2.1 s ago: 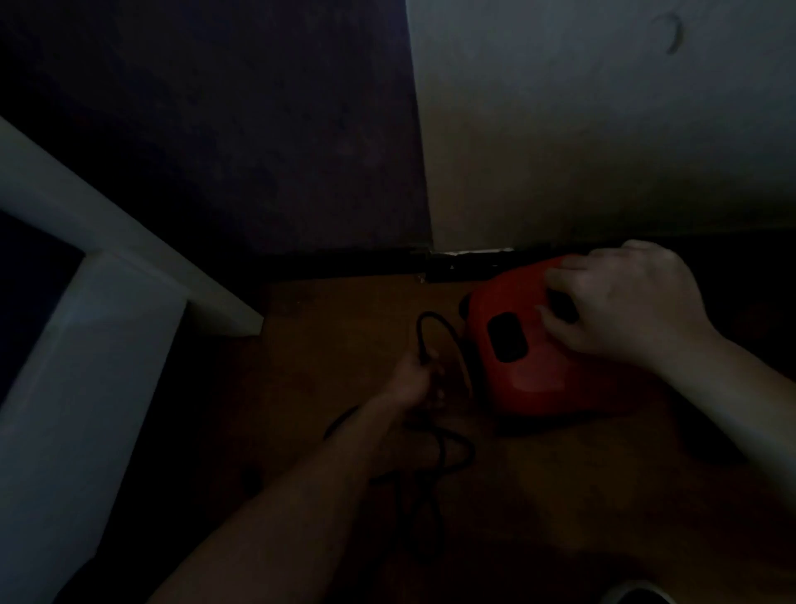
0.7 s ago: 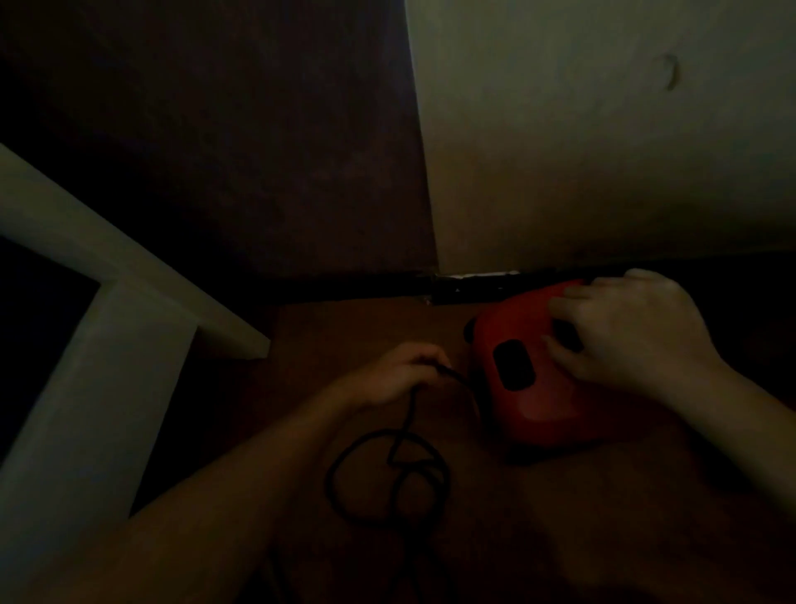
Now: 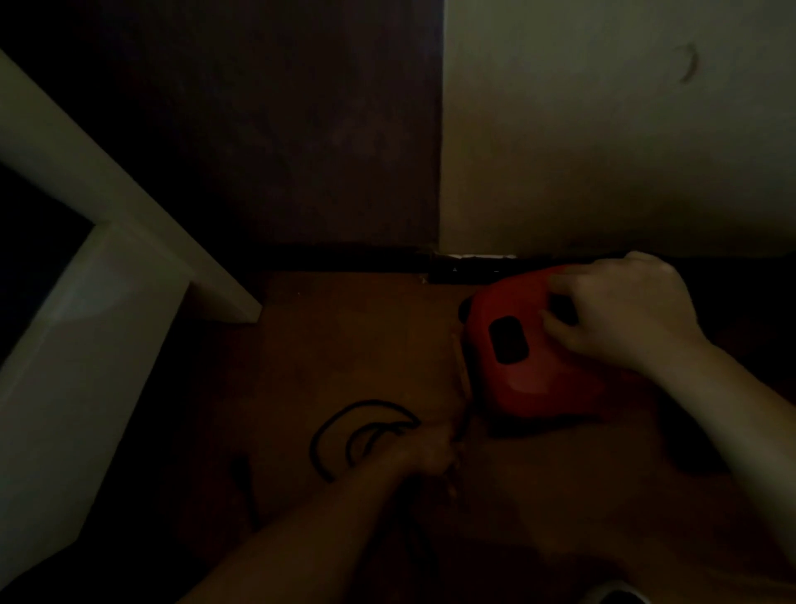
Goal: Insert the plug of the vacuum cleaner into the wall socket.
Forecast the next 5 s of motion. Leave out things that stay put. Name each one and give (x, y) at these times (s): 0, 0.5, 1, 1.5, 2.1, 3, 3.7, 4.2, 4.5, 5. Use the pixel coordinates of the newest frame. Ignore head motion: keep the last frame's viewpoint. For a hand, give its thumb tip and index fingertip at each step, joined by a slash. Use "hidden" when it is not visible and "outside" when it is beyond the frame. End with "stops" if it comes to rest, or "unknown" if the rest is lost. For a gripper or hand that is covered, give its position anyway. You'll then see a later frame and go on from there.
black power cord with plug: (379, 430) (362, 423) (375, 484) (375, 484) (254, 420) outside outside outside outside outside
left hand: (458, 444)/(455, 443) (408, 312)/(409, 313) (385, 438)/(393, 409) (222, 495)/(212, 499) (251, 429)/(240, 438) outside unknown
right hand: (548, 317)/(574, 310) (542, 322)/(566, 309) (374, 383)/(383, 364) (298, 449)/(301, 426) (297, 425)/(299, 409) unknown

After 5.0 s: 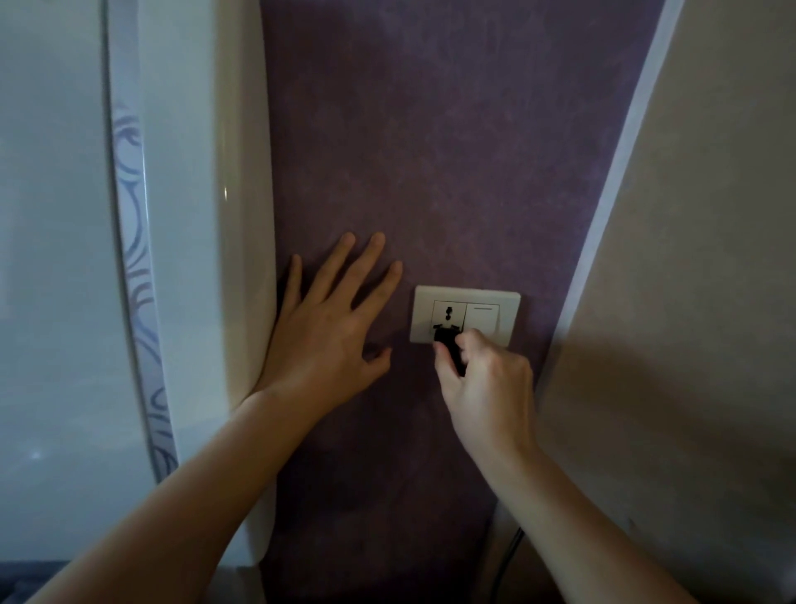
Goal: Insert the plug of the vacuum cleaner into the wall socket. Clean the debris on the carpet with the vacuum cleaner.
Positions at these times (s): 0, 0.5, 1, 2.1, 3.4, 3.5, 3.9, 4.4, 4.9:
left hand: (386, 351)/(389, 264) (381, 352)/(391, 267) (382, 353)/(392, 269) (495, 107)/(475, 41) outside outside outside outside outside
right hand: (437, 349)/(459, 364) (436, 334)/(455, 343) (439, 340)/(458, 368) (581, 99)/(545, 132) outside outside outside outside outside

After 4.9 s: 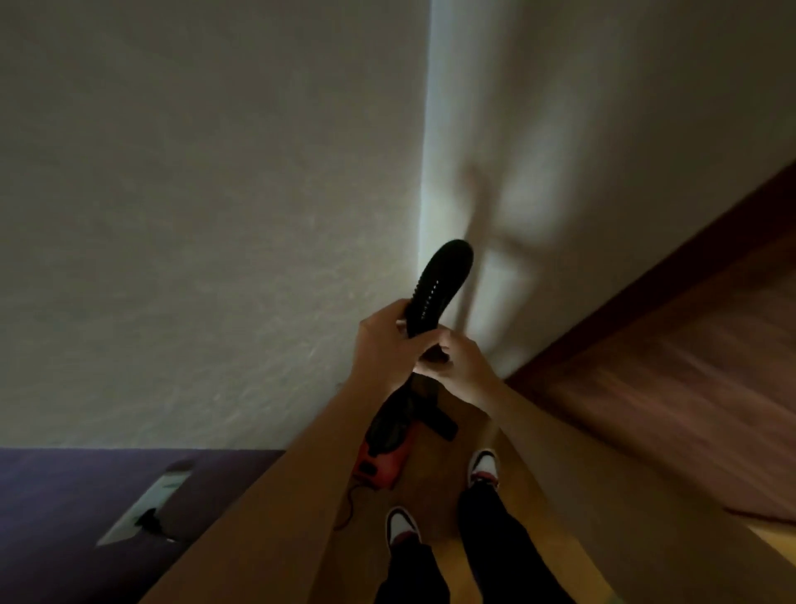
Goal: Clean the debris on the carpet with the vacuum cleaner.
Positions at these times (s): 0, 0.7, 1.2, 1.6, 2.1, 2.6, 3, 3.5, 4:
black vacuum wand with hose and floor nozzle: (429, 355) (498, 493) outside outside outside outside outside outside outside
left hand: (441, 334)/(428, 316) (514, 406)/(476, 402) (612, 558)/(604, 554) outside outside outside outside outside outside
right hand: (409, 366)/(416, 346) (471, 462)/(477, 438) outside outside outside outside (528, 603)/outside outside outside

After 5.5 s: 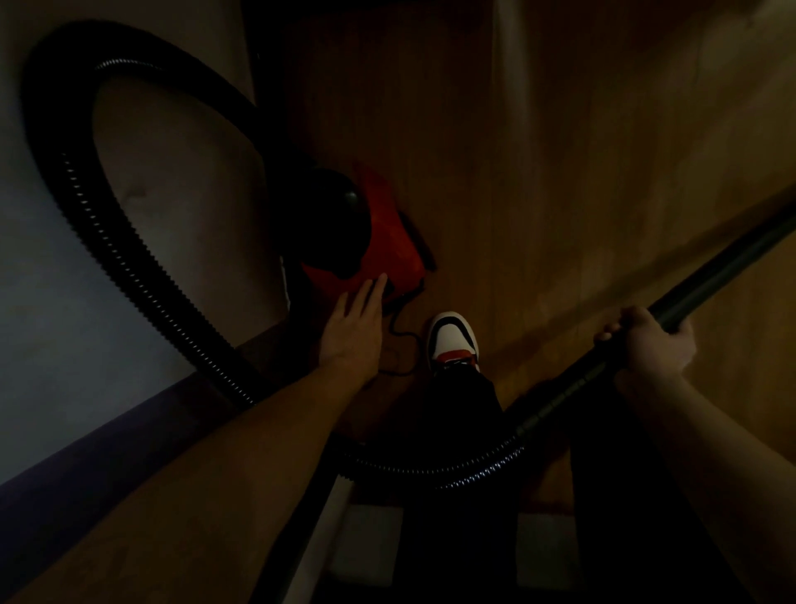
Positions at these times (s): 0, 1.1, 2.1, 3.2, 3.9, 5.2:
black vacuum wand with hose and floor nozzle: (690, 296) (762, 270) outside outside outside outside
left hand: (378, 346)/(377, 290) (469, 329)/(433, 262) outside outside outside outside
right hand: (629, 316)/(650, 309) (657, 312)/(672, 308) outside outside outside outside

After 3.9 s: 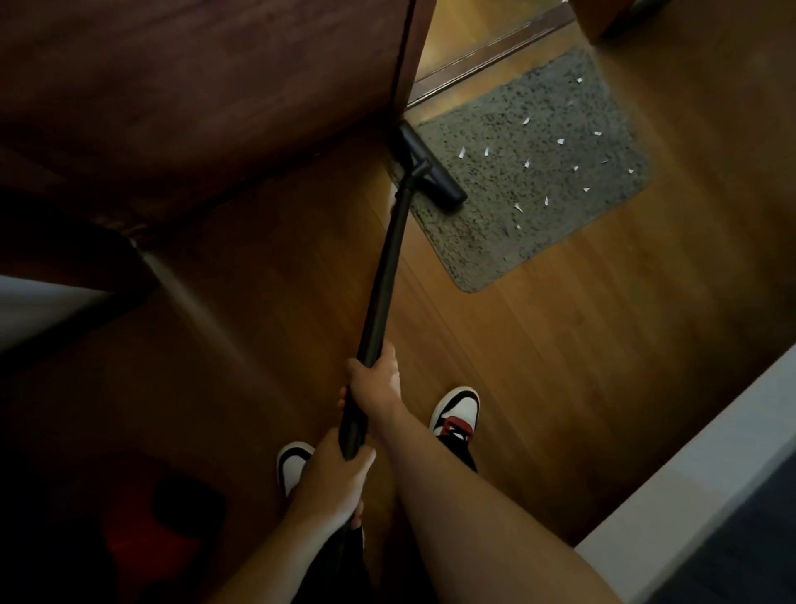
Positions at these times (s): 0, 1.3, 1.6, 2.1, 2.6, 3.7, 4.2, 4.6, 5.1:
black vacuum wand with hose and floor nozzle: (382, 293) (432, 272) (396, 299) (425, 327) (494, 304) (453, 327) (377, 299) (412, 265) (446, 241)
left hand: (371, 443)/(366, 456) (417, 399)/(390, 367) (377, 433)/(350, 400) (394, 457)/(373, 421) (469, 410)/(442, 379) (413, 442)/(398, 414) (358, 432)/(342, 405) (394, 391)/(376, 363) (426, 349)/(408, 327)
right hand: (351, 364)/(370, 340) (395, 343)/(431, 305) (357, 375)/(398, 334) (380, 389)/(425, 355) (448, 353)/(488, 330) (407, 379)/(451, 351) (338, 370)/(380, 327) (375, 332)/(413, 297) (410, 296)/(447, 268)

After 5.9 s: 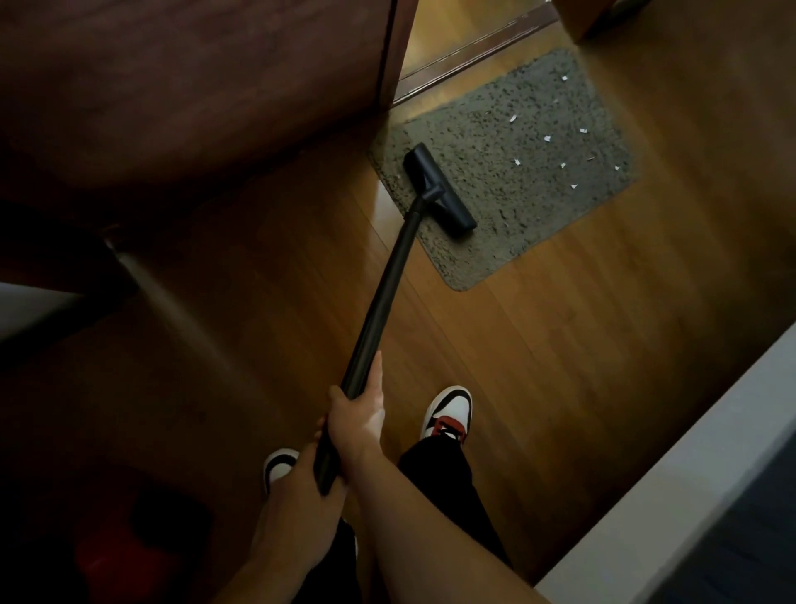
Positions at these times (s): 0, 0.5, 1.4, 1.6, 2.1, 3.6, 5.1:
black vacuum wand with hose and floor nozzle: (376, 319) (437, 287) (516, 226) (487, 246) (419, 234) (484, 192) (533, 173)
left hand: (348, 459)/(330, 427) (417, 406)/(397, 380) (501, 322)/(475, 307) (470, 342)/(442, 319) (386, 350)/(375, 336) (449, 288)/(436, 302) (502, 254)/(487, 260)
right hand: (332, 393)/(379, 348) (399, 346)/(438, 312) (474, 281)/(509, 258) (448, 293)/(486, 268) (372, 296)/(418, 268) (438, 241)/(479, 223) (489, 213)/(526, 204)

